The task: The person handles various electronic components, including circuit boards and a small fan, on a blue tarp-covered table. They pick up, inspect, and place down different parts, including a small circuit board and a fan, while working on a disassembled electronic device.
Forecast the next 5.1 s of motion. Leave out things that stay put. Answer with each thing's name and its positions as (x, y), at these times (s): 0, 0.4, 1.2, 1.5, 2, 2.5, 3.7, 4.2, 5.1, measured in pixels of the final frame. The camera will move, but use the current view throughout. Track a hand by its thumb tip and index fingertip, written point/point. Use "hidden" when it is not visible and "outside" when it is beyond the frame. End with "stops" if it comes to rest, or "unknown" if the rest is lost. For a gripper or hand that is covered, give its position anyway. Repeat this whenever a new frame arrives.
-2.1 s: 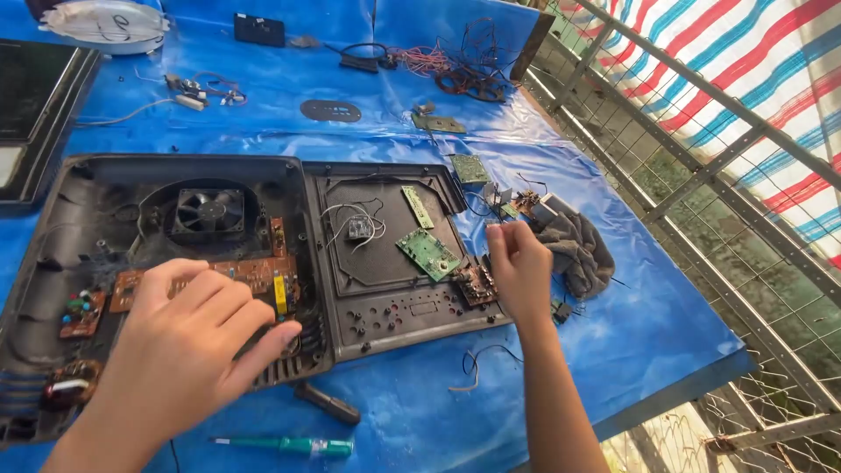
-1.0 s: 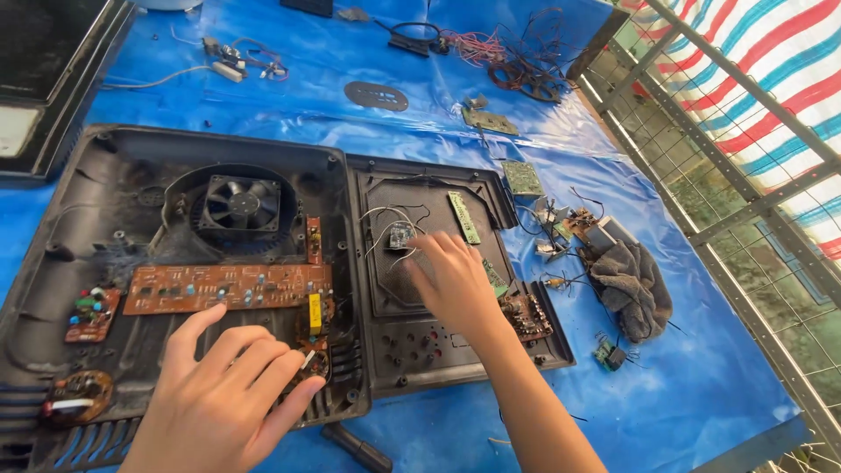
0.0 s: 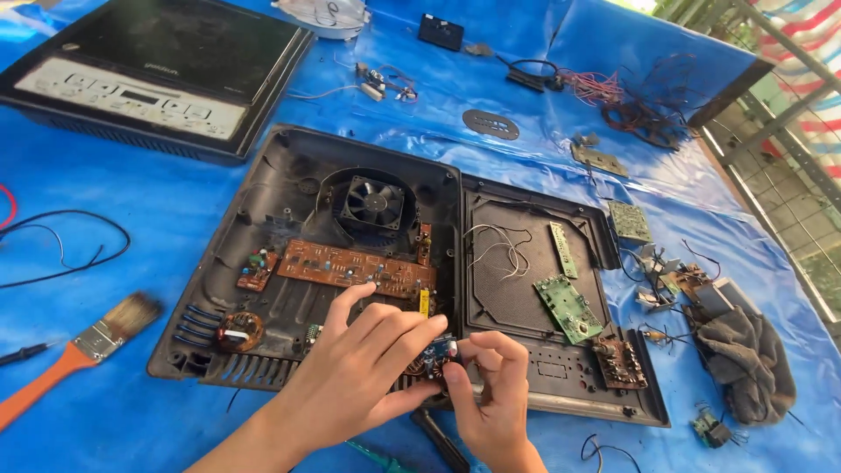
small blue circuit board with copper coil: (435, 355) (434, 351) (432, 372) (441, 357) (440, 361) (451, 352) (318, 297) (314, 305) (421, 376)
left hand: (437, 384)/(442, 320) (432, 376)/(429, 324) (425, 387)/(446, 334) (428, 371)/(436, 352) (422, 366)/(439, 352) (433, 377)/(441, 345) (333, 296)/(301, 287) (314, 317)/(309, 294) (410, 351)/(418, 377)
right hand: (455, 369)/(476, 341) (451, 379)/(459, 325) (426, 393)/(449, 348) (426, 380)/(454, 337) (425, 386)/(458, 344) (439, 374)/(471, 338) (443, 361)/(468, 333) (448, 358)/(466, 336) (407, 398)/(443, 364)

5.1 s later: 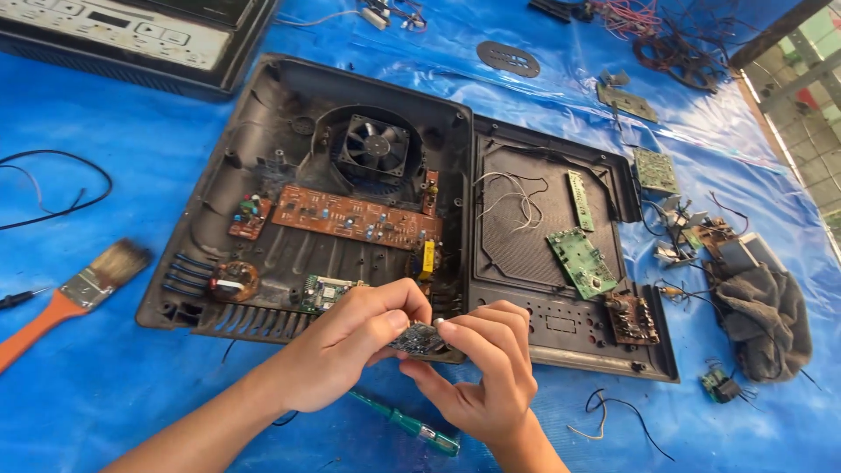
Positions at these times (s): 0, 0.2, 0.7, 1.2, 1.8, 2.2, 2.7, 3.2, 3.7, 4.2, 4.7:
small blue circuit board with copper coil: (420, 339) (419, 339) (434, 338) (432, 332) (464, 355) (465, 360) (450, 368) (450, 353) (464, 351) (494, 359) (507, 358)
left hand: (408, 314)/(417, 341) (407, 313)/(416, 342) (423, 314)/(438, 332) (411, 323)/(415, 320) (436, 368)/(444, 342) outside/(459, 445) outside outside outside/(269, 463) outside outside/(260, 453)
right hand: (405, 362)/(444, 328) (408, 359)/(445, 325) (420, 365)/(458, 317) (474, 344)/(473, 335) (492, 371)/(477, 355) (486, 370)/(477, 366) (476, 377)/(470, 381) (472, 360)/(475, 375) (487, 359)/(490, 374) (519, 368)/(517, 387) (534, 362)/(526, 386)

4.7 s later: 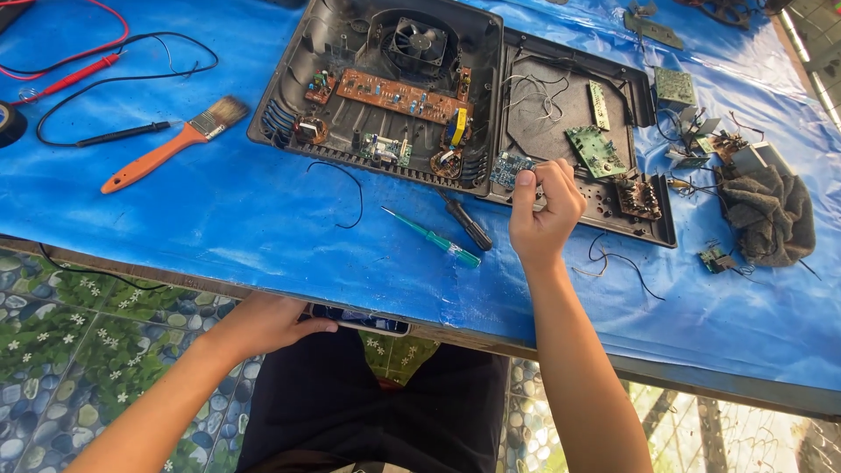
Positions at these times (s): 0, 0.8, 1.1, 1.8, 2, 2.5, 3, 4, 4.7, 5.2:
small blue circuit board with copper coil: (511, 172) (530, 150) (482, 141) (488, 150) (469, 128) (468, 144) (463, 150) (452, 154) (447, 164) (446, 165)
left hand: (319, 325)/(311, 305) (355, 400)/(360, 323) (381, 335)/(392, 320) (483, 167)/(489, 135) (464, 135)/(470, 115) (447, 133)/(460, 133) (449, 146)/(463, 121) (447, 154)/(455, 133) (437, 182)/(450, 146) (434, 185)/(449, 149)
right hand: (531, 168)/(526, 200) (550, 151)/(547, 184) (496, 140)/(500, 167) (510, 147)/(503, 166) (483, 129)/(478, 135) (464, 165)/(470, 137) (465, 166)/(475, 140) (465, 155)/(466, 151) (463, 152)/(461, 163) (458, 156)/(457, 162)

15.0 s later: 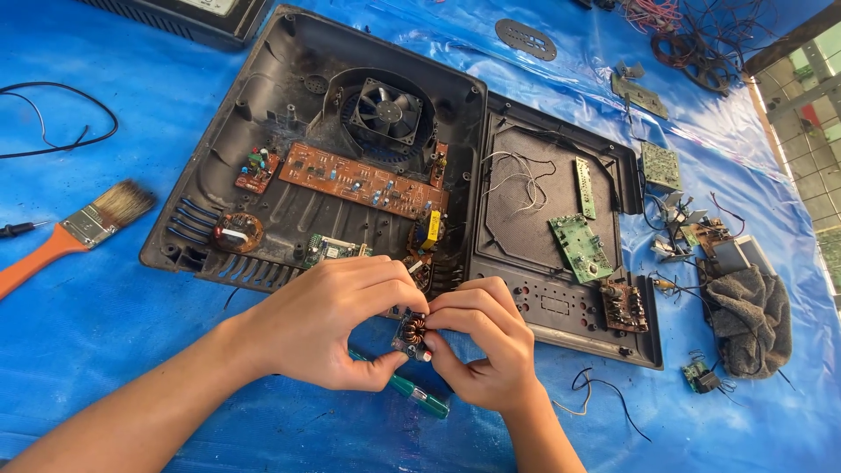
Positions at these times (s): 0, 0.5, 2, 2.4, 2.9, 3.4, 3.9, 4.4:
small blue circuit board with copper coil: (414, 334) (413, 334) (413, 334) (411, 334) (412, 316) (369, 234) (329, 211) (323, 214)
left hand: (405, 351)/(425, 315) (405, 353)/(426, 314) (399, 355)/(421, 313) (401, 358)/(413, 314) (402, 349)/(412, 296) (370, 255)/(362, 226) (324, 218)/(320, 185) (315, 215)/(313, 189)
right hand: (426, 330)/(427, 324) (426, 328)/(427, 326) (430, 325)/(432, 327) (408, 356)/(426, 306) (420, 338)/(458, 285) (431, 324)/(467, 272) (427, 324)/(455, 276) (431, 324)/(455, 274)

